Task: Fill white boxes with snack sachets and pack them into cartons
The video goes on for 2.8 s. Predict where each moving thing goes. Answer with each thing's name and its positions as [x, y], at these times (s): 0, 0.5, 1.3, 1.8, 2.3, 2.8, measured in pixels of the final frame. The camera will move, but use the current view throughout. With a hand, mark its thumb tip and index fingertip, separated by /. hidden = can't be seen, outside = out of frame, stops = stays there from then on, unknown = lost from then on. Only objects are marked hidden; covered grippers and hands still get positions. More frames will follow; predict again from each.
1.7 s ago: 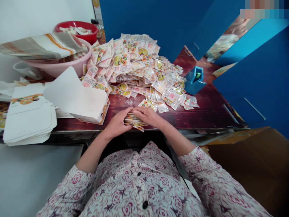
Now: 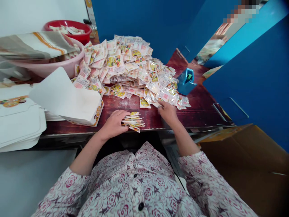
stack of snack sachets: [133, 121] [132, 119] [133, 120] [128, 118] [129, 111] [81, 98]
left hand: [128, 125]/[131, 116] [127, 124]/[126, 102] [128, 124]/[132, 110] [128, 125]/[128, 105] [69, 114]/[32, 97] unknown
right hand: [161, 107]/[158, 102] [135, 111]/[130, 113] [152, 97]/[147, 95] [129, 128]/[124, 112] [128, 118]/[126, 107] [78, 106]/[82, 93]

